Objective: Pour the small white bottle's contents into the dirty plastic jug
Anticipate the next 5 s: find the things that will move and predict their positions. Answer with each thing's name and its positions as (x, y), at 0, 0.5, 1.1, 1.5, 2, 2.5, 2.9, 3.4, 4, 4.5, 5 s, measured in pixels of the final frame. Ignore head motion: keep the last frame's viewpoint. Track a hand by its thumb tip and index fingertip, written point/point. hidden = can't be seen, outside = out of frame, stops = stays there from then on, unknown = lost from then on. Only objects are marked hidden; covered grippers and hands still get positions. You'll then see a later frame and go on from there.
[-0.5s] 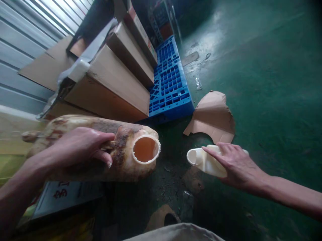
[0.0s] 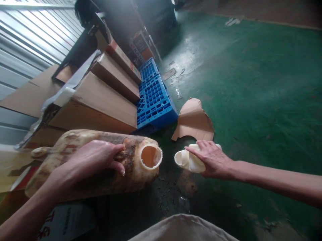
dirty brown-stained plastic jug: (96, 164) (106, 168) (118, 167) (125, 168) (133, 167) (142, 166) (144, 166) (144, 166) (147, 165) stops
small white plastic bottle: (195, 159) (199, 160) (203, 159) (204, 161) (207, 161) (209, 161) (209, 162) stops
left hand: (124, 167)/(120, 155) (137, 170)/(128, 161) (149, 171)/(138, 160) (155, 171)/(145, 161) (163, 172)/(155, 160) (170, 168)/(161, 161) (171, 164)/(161, 164) (171, 164)/(162, 165) (175, 166)/(163, 165) (176, 167)/(164, 167) (176, 167)/(165, 170)
right hand: (203, 169)/(186, 149) (207, 172)/(189, 150) (208, 172)/(191, 151) (211, 173)/(193, 151) (213, 174)/(196, 152) (216, 174)/(198, 153) stops

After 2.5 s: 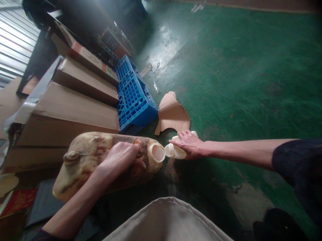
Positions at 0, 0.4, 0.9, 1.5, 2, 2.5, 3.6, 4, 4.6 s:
left hand: (142, 160)/(134, 156) (143, 157)/(134, 158) (144, 157)/(135, 159) (148, 158)/(136, 160) (148, 158)/(137, 161) stops

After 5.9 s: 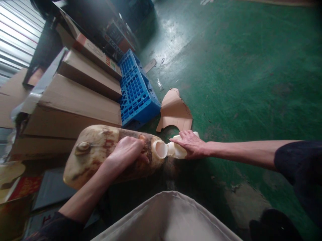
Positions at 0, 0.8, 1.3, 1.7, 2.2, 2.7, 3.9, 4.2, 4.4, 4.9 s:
dirty brown-stained plastic jug: (114, 155) (113, 154) (113, 154) (113, 154) (113, 154) (113, 154) hidden hidden (76, 165) (62, 173)
small white plastic bottle: (182, 147) (182, 148) (182, 147) (182, 147) (183, 148) (182, 148) (173, 147) (166, 148) (163, 150) (154, 154)
right hand: (184, 157)/(171, 140) (184, 157)/(172, 141) (185, 156)/(172, 140) (185, 156)/(172, 140) (186, 156)/(172, 140) (185, 156)/(172, 140) (178, 157)/(163, 139) (173, 157)/(158, 140) (170, 159)/(154, 141) (162, 161)/(145, 144)

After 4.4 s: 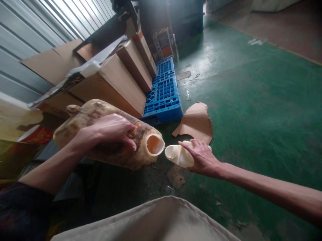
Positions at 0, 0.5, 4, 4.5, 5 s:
dirty brown-stained plastic jug: (110, 135) (95, 137) (65, 124) stops
small white plastic bottle: (185, 155) (177, 155) hidden hidden hidden
round white screw cap: (91, 70) (91, 70) (90, 66) (75, 79) (54, 123)
left hand: (137, 147)/(125, 136) (119, 135)/(106, 134) (76, 50)/(62, 52) (60, 63)/(32, 49) (47, 112)/(27, 105)
right hand: (190, 166)/(179, 143) (182, 165)/(171, 142) unknown

